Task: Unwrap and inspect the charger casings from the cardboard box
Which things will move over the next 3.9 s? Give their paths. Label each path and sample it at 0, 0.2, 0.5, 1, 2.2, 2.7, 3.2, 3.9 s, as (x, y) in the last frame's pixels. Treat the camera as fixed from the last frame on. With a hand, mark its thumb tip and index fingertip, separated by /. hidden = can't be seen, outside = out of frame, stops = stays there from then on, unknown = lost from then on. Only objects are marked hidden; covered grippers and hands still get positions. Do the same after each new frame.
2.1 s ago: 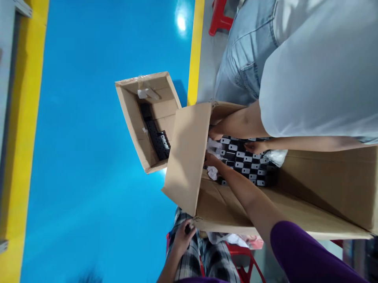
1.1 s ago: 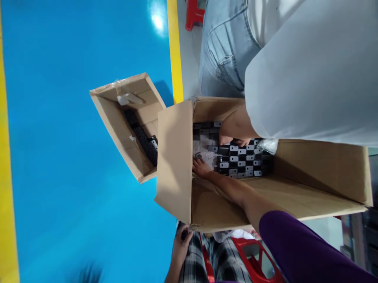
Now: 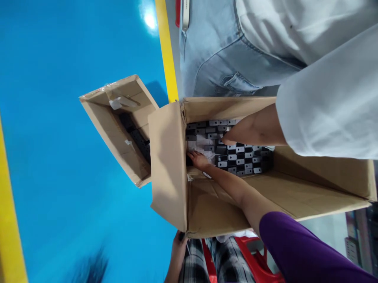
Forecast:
single dark charger casing: (181, 236) (179, 236) (155, 229) (129, 185) hidden hidden hidden hidden
bunch of black charger casings: (190, 160) (194, 161) (211, 167) (231, 206) (236, 188) (224, 200) (213, 201) (219, 201)
left hand: (191, 227)/(191, 234) (188, 230)/(187, 233) (150, 218)/(149, 212) (105, 176)/(126, 171) unknown
right hand: (188, 163)/(187, 157) (191, 162)/(191, 156) (213, 170)/(204, 160) (236, 212)/(237, 191) (234, 190)/(243, 172) (219, 203)/(239, 192) (208, 197)/(227, 192) (209, 200)/(231, 195)

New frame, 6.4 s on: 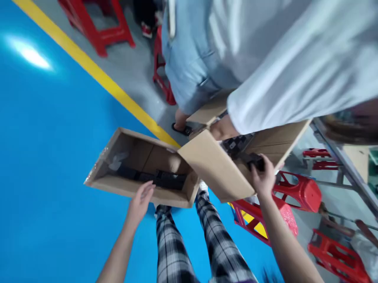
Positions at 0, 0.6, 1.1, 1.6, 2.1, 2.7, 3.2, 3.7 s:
bunch of black charger casings: (253, 162) (302, 218) (254, 254) (272, 245) (295, 232) outside outside outside
left hand: (154, 184)/(154, 181) (296, 239)/(293, 195) (268, 261)/(240, 236) unknown
right hand: (255, 164)/(262, 156) (307, 228)/(295, 198) (253, 145)/(251, 143) unknown

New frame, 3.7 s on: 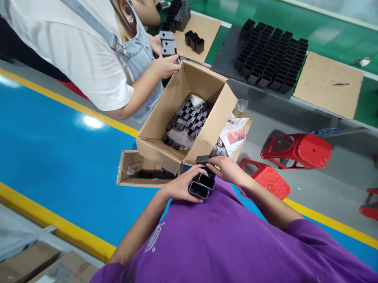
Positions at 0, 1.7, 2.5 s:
bunch of black charger casings: (202, 180) (204, 191) (200, 192)
left hand: (201, 202)/(208, 178) (203, 225)/(210, 180) (197, 170)/(202, 171)
right hand: (206, 165)/(209, 170) (200, 190)/(200, 174) (207, 197)/(202, 178)

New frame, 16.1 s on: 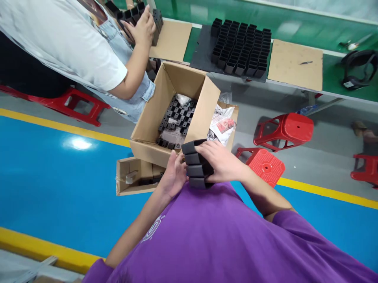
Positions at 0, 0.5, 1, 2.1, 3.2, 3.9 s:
bunch of black charger casings: (197, 164) (191, 173) (191, 164) (198, 171) (193, 169) (188, 161)
left hand: (175, 147)/(193, 151) (178, 154)/(193, 158) (171, 140)/(199, 145) (175, 143)/(204, 155) (167, 136)/(201, 147) (164, 139)/(191, 139)
right hand: (202, 175)/(191, 153) (196, 181)/(183, 164) (198, 177)/(194, 143) (209, 182)/(207, 153) (206, 180)/(203, 153) (209, 168)/(198, 146)

